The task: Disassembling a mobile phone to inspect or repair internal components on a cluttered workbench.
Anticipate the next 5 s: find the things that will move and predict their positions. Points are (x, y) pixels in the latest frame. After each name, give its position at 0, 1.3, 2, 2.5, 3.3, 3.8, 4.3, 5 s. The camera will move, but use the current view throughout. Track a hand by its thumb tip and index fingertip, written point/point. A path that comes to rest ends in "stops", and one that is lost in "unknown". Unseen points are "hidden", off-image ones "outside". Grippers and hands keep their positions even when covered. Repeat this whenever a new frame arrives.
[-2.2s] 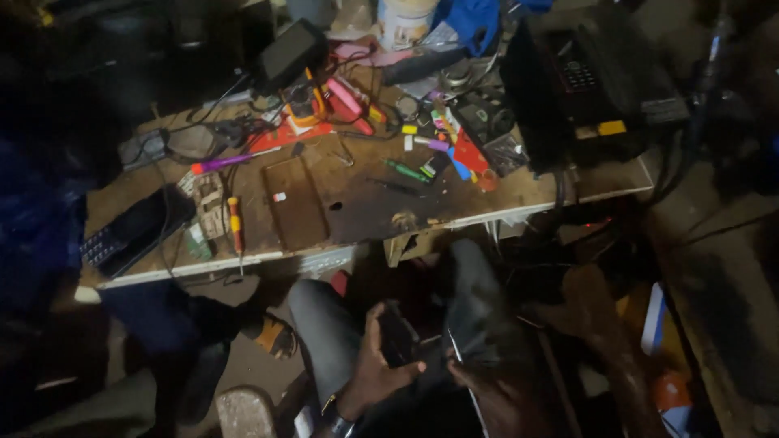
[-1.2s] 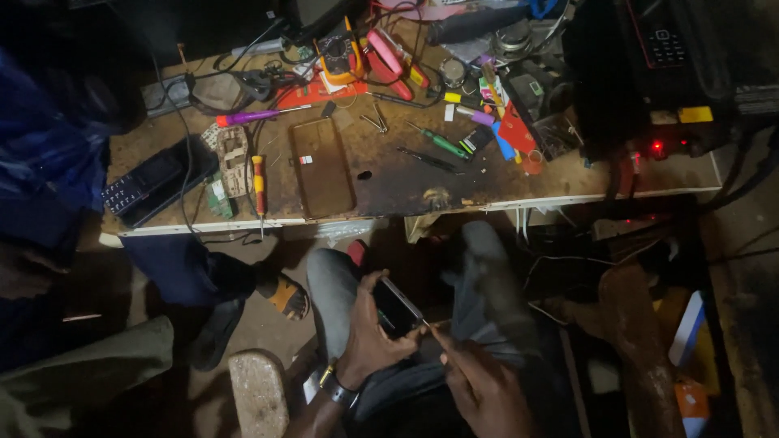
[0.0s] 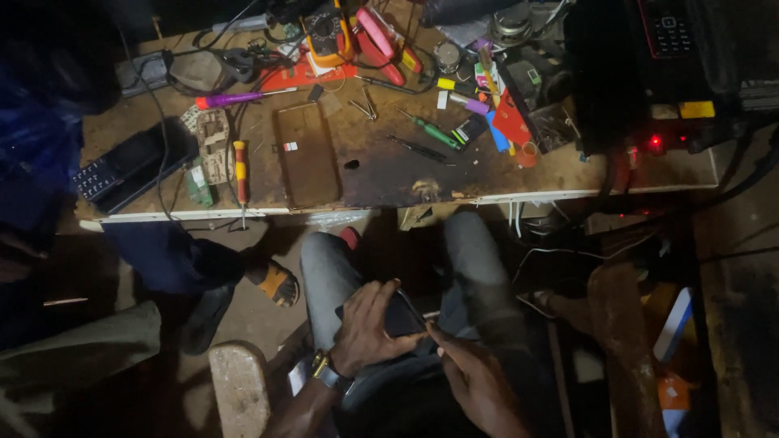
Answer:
black smartphone: (399, 316) (408, 327) (470, 368) (459, 376) (442, 375) stops
thin metal pry tool: (432, 332) hidden (503, 365) (485, 370) (485, 368) (488, 371) (484, 366) hidden
left hand: (421, 339)/(395, 281) (432, 348)/(410, 297) (490, 397)/(477, 332) (477, 399)/(454, 364) (468, 414)/(464, 359) (472, 415)/(472, 360) (466, 415)/(459, 362) (466, 403)/(435, 335)
right hand: (444, 359)/(432, 324) (437, 340)/(425, 309) (511, 380)/(504, 366) (495, 383)/(477, 357) (505, 382)/(486, 364) (493, 373)/(483, 380) (488, 367)/(486, 370) (468, 405)/(459, 367)

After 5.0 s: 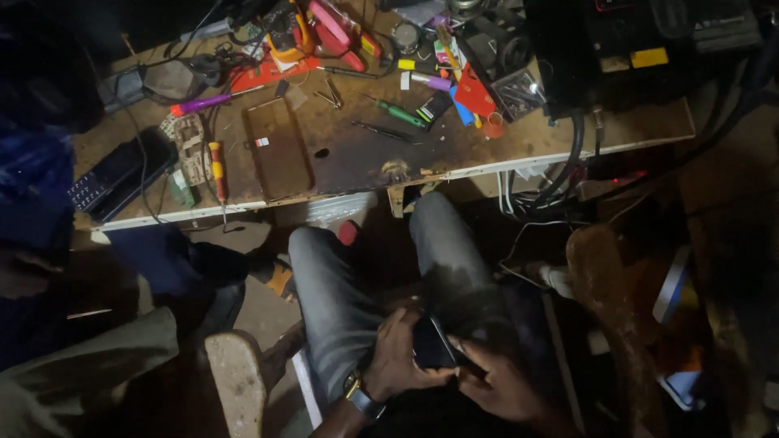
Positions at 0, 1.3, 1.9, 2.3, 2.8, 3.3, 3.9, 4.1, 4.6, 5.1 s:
black smartphone: (431, 342) (419, 300) (424, 329) (406, 307) (408, 314) (408, 316) (408, 319) (406, 316) (398, 315) (412, 322)
thin metal pry tool: hidden (448, 307) (460, 320) (441, 335) (441, 321) (437, 317) (433, 320) (428, 317) (422, 314) (438, 318)
left hand: (455, 371)/(421, 308) (434, 310)/(410, 277) (449, 346)/(411, 297) (430, 319)/(399, 283) (436, 323)/(385, 278) (432, 314)/(383, 288) (433, 326)/(408, 311) (429, 324)/(408, 296) (423, 315)/(397, 286) (432, 327)/(419, 304)
right hand: (459, 374)/(449, 338) (442, 322)/(440, 316) (458, 331)/(454, 326) (447, 350)/(437, 326) (447, 339)/(440, 331) (444, 338)/(435, 322) (437, 335)/(430, 331) (431, 332)/(431, 328) (432, 337)/(424, 317) (460, 337)/(435, 323)

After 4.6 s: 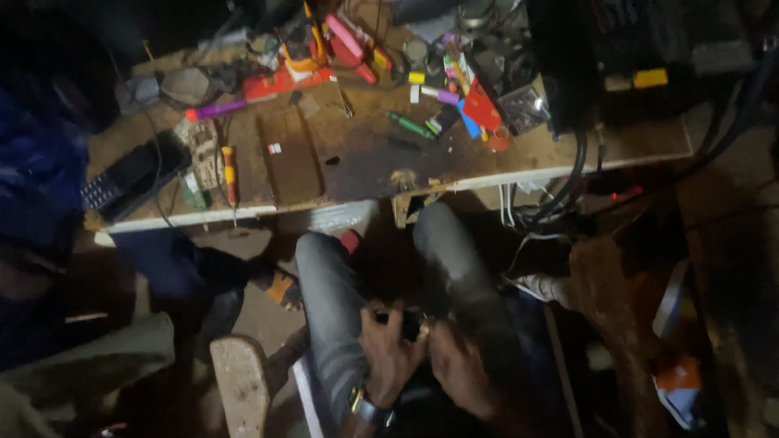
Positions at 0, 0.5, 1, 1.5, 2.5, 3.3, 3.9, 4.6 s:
black smartphone: (404, 325) (417, 332) (429, 337) (425, 335) (430, 339) (430, 341) (432, 335) (432, 327)
thin metal pry tool: (427, 325) (443, 328) (458, 340) (452, 339) (520, 363) (523, 357) (527, 352) hidden
left hand: (428, 325)/(403, 296) (438, 338)/(424, 314) (449, 343)/(429, 321) (449, 338)/(432, 311) (449, 354)/(420, 301) (458, 353)/(420, 313) (444, 350)/(428, 320) (398, 307)/(392, 295)
right hand: (437, 348)/(429, 328) (465, 348)/(440, 333) (462, 345)/(455, 335) (456, 353)/(449, 332) (457, 358)/(434, 334) (460, 358)/(438, 326) (473, 344)/(447, 321) (475, 336)/(476, 325)

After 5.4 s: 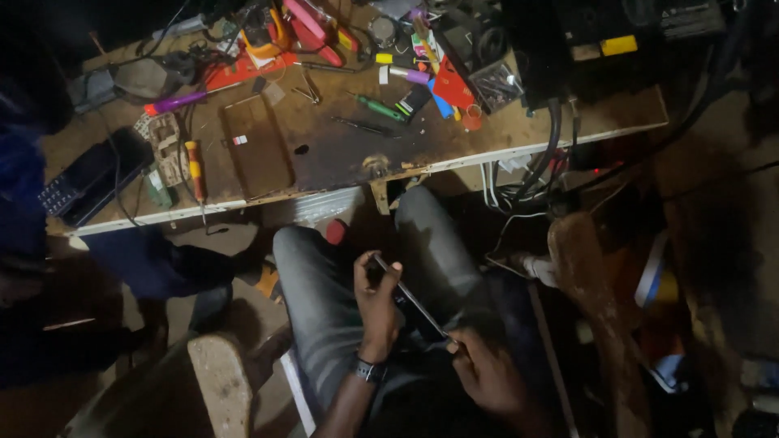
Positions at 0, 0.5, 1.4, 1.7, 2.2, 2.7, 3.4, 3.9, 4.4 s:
black smartphone: (411, 299) (416, 299) (416, 308) (417, 312) (417, 311) (419, 305) (428, 315) stops
left hand: (396, 265)/(379, 254) (409, 274)/(397, 262) (420, 288)/(408, 278) (410, 282)/(399, 275) (395, 275)/(389, 274) (450, 318)/(398, 268) (456, 334)/(415, 280) (451, 322)/(417, 278) (449, 326)/(416, 285)
right hand: (457, 354)/(448, 337) (447, 330)/(430, 312) (441, 328)/(437, 320) (446, 357)/(438, 334) (451, 347)/(440, 339) (461, 323)/(448, 304) (461, 333)/(446, 304) (450, 321)/(439, 295) (448, 320)/(444, 305)

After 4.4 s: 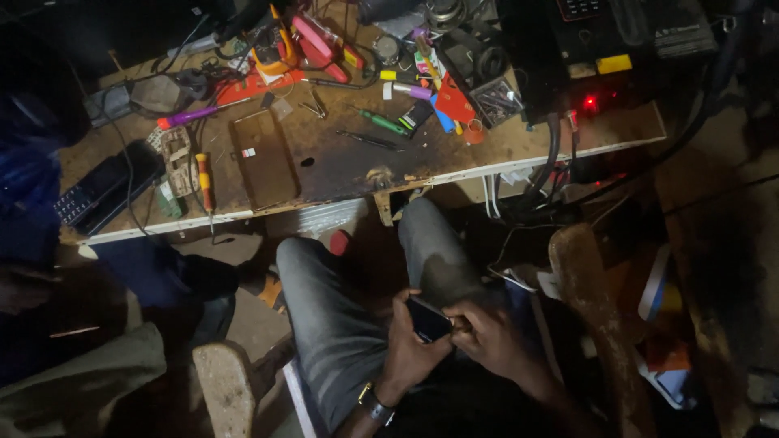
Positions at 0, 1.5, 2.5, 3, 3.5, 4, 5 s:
black smartphone: (428, 320) (467, 347) (488, 377) (446, 338) (451, 343) (438, 342) (422, 348)
thin metal pry tool: (453, 320) (480, 336) (475, 303) (473, 287) (469, 347) (459, 345) (507, 384)
left hand: (454, 335)/(421, 294) (489, 368)/(445, 321) (503, 407)/(508, 366) (471, 357)/(433, 304) (478, 360)/(434, 308) (463, 356)/(427, 308) (444, 362)/(413, 316)
right hand: (453, 329)/(448, 314) (468, 325)/(467, 322) (491, 357)/(486, 344) (469, 302)/(465, 306) (494, 366)/(469, 339) (478, 365)/(463, 345) (450, 364)/(435, 336)

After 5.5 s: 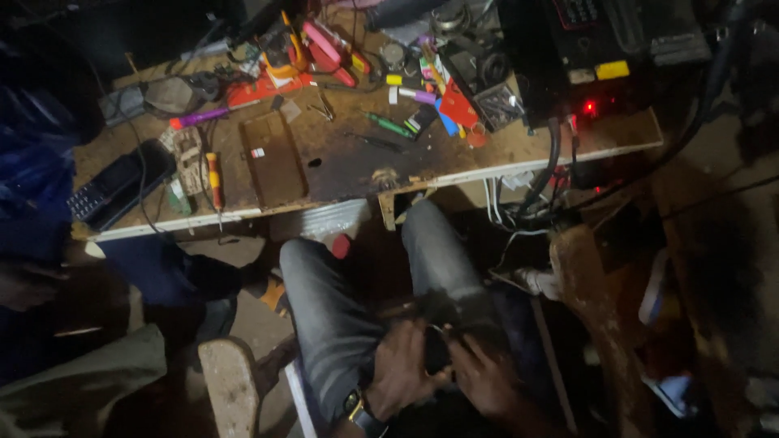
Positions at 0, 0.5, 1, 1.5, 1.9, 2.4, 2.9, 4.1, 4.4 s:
black smartphone: (432, 349) (428, 352) (430, 358) (435, 362) (421, 354) (411, 317) (398, 308) (417, 318) (415, 317)
thin metal pry tool: (488, 366) (469, 351) (453, 337) (457, 340) (451, 339) (443, 338) (434, 337) (429, 318) (435, 309)
left hand: (453, 364)/(428, 316) (454, 377)/(446, 322) (453, 387)/(444, 324) (461, 387)/(446, 332) (393, 341)/(383, 325) (406, 299)/(398, 286) (424, 309)/(395, 278) (411, 306)/(416, 296) (432, 324)/(395, 290)
right hand: (458, 357)/(444, 330) (464, 351)/(453, 335) (469, 341)/(455, 343) (459, 349)/(447, 342) (457, 363)/(458, 345) (451, 363)/(446, 345) (440, 348)/(429, 333) (435, 338)/(427, 298) (442, 322)/(432, 294)

